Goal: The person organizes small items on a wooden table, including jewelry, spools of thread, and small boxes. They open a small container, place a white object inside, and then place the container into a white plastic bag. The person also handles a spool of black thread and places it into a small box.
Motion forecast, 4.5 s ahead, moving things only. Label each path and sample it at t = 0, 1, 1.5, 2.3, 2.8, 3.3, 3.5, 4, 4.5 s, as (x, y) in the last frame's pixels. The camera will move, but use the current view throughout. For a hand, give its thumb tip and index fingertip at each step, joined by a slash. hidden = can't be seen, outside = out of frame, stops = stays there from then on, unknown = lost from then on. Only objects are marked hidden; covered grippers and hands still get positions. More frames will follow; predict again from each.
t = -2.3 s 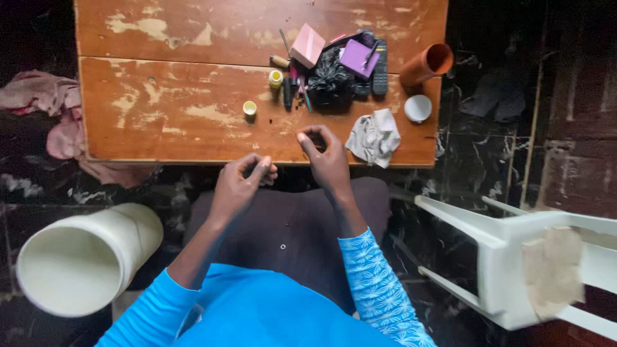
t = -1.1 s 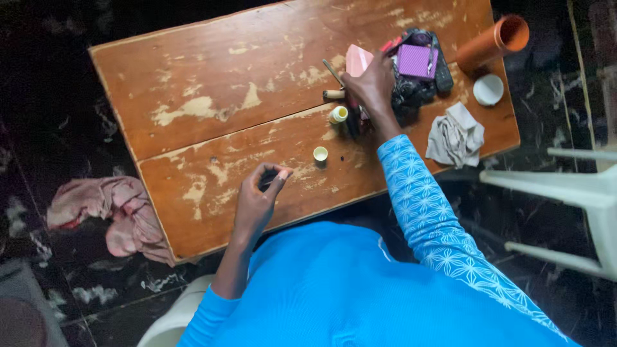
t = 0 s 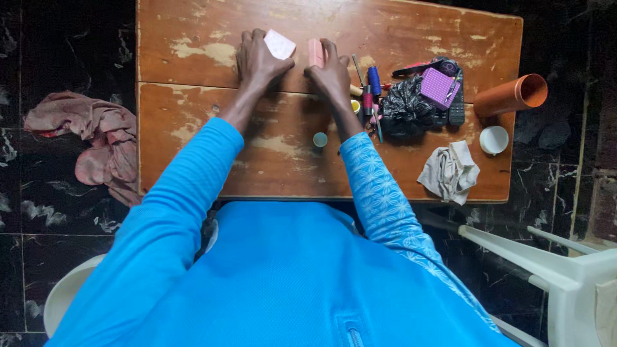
pink box lid: (315, 53) (304, 68) (313, 58) stops
pink box base: (279, 44) (273, 57) (270, 58) (257, 57) (245, 71) (236, 77) (232, 80) (288, 106) (306, 113)
white jewelry insert pad: hidden hidden hidden (269, 64) (266, 74) (259, 78) (259, 80) (253, 68) (253, 68)
purple patterned box lid: (440, 87) (440, 87) (440, 87) (440, 87) (440, 87) (440, 87) (440, 87) (440, 87) (426, 80)
left hand: (288, 59)/(261, 32) (287, 60)/(251, 46) (284, 61)/(249, 47) (255, 52)/(241, 50) (260, 71)/(241, 56) (244, 71)/(235, 61) (242, 74)/(232, 63) (280, 127)/(294, 112) (315, 121)/(319, 107)
right hand: (307, 72)/(326, 38) (326, 59)/(337, 39) (287, 76)/(286, 65) (417, 76)/(422, 67) (418, 96)/(420, 89) (428, 102)/(429, 96) (425, 101)/(426, 96) (369, 95)/(370, 86) (421, 74)/(482, 71)

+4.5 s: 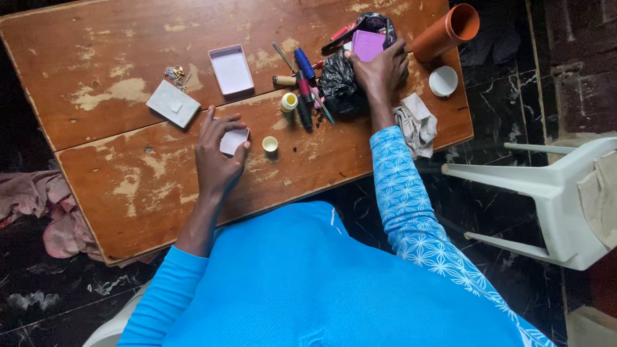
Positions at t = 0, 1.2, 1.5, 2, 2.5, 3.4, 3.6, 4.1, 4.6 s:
purple patterned box lid: (367, 45) (148, 19) (133, 43) (143, 32) (141, 25) (217, 23) (223, 38) stops
purple box base: hidden (150, 41) (129, 60) (134, 62) (120, 43) (99, 109) (129, 143) (134, 151) (150, 140)
cream foam pad: hidden hidden hidden hidden hidden (112, 103) (136, 137) (147, 109) (143, 115)
bunch of hoop and chain jewelry: hidden hidden hidden (156, 48) (169, 53) (161, 63) stops
left hand: (246, 144)/(244, 129) (166, 59)/(114, 17) (133, 61)/(101, 25) (115, 63)/(109, 32) (101, 35)/(103, 25) (90, 113)/(85, 102) (110, 147)/(115, 131) (117, 156)/(127, 143) (179, 175)/(169, 169)
right hand: (350, 51)/(409, 29) (133, 43)/outside (119, 64)/(130, 33) (121, 23)/(125, 36) (114, 22)/(128, 11) (191, 31)/(201, 18) (138, 149)/(121, 133) (144, 123)/(148, 113) (253, 177)/(254, 175)

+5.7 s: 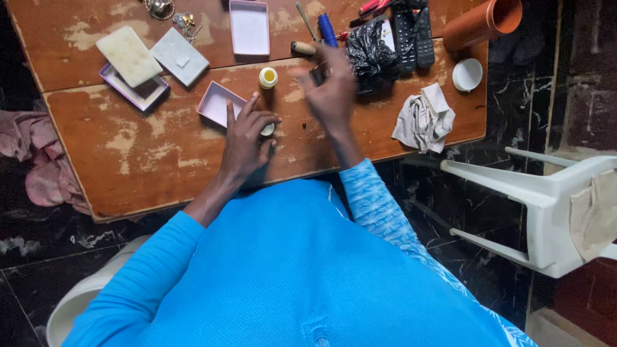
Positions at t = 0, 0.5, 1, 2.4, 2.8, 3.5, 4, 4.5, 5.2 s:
crumpled black plastic bag: (370, 50) (391, 29) outside hidden hidden hidden hidden hidden hidden
small black bead: (304, 125) (304, 125) (304, 125) (304, 125) (278, 145) (270, 99) (266, 87) (259, 88) hidden
left hand: (269, 141)/(277, 121) (277, 135)/(278, 118) (261, 124)/(265, 108) (239, 145)/(239, 140) (246, 148)/(242, 143) (242, 137)/(238, 132) (237, 137)/(234, 134) (235, 132)/(234, 128) (269, 97)/(256, 71)
right hand: (299, 71)/(316, 48) (395, 34)/(406, 21) outside (302, 131)/(303, 126) (287, 149)/(288, 144) (282, 99)/(281, 95) (272, 88)/(270, 80) (274, 91)/(272, 82) (328, 101)/(329, 97)

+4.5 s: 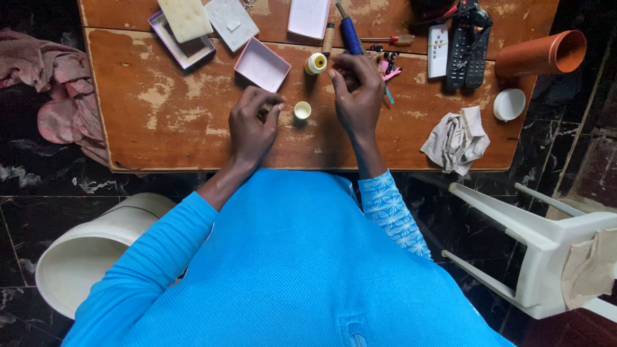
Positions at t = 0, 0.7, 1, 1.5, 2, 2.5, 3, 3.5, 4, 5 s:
small pale yellow bottle: (316, 64) (317, 62) (317, 63) (336, 109) (334, 107) (335, 107) (335, 109) (331, 109) (336, 108) (336, 107)
black thread spool: (360, 79) (360, 79) (352, 82) (329, 71) stops
left hand: (282, 103)/(282, 99) (325, 75)/(321, 44) (325, 75)/(325, 51) (343, 117)/(350, 100) stops
right hand: (333, 70)/(334, 60) (380, 92)/(382, 88) (359, 96)/(362, 89) (378, 99)/(385, 93) (358, 107)/(362, 105) (388, 90)/(390, 85) (386, 83)/(386, 82) (353, 111)/(353, 104) (366, 112)/(368, 108) (401, 78)/(402, 75)

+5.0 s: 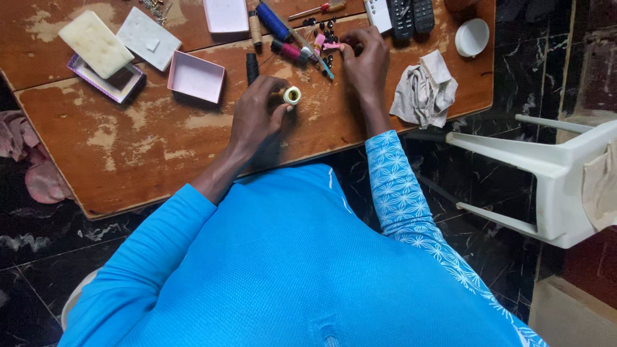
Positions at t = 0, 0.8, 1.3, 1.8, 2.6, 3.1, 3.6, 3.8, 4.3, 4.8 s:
thin metal file with teal handle: (304, 44) (304, 44) (295, 48) (280, 41) stops
right hand: (344, 46)/(344, 43) (330, 68)/(326, 50) (326, 73)/(314, 53) (346, 45)/(340, 39) (329, 52)/(328, 48) (299, 93)/(292, 83) (325, 32)/(318, 25) (345, 16)/(339, 6) (319, 32)/(322, 27) (296, 98)/(296, 91)

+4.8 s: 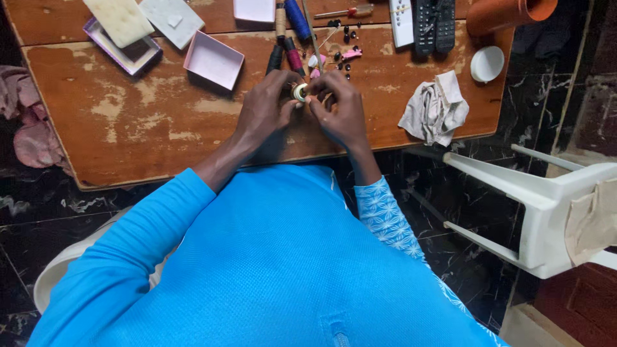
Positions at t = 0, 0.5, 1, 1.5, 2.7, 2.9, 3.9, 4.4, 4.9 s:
thin metal file with teal handle: (314, 40) (314, 40) (314, 40) (314, 40) (314, 40) (314, 40) (314, 40) (304, 28) (313, 48)
small pink hair clip: (352, 54) (352, 54) (352, 54) (352, 54) (352, 54) (352, 54) (374, 54) (374, 57) hidden
right hand: (311, 96)/(312, 90) (309, 55)/(312, 49) (325, 76)/(323, 70) (341, 72)/(338, 67) (333, 75)/(335, 71) (309, 98)/(309, 91) (379, 62)/(379, 59) (316, 58)/(314, 52) (366, 46)/(363, 37)

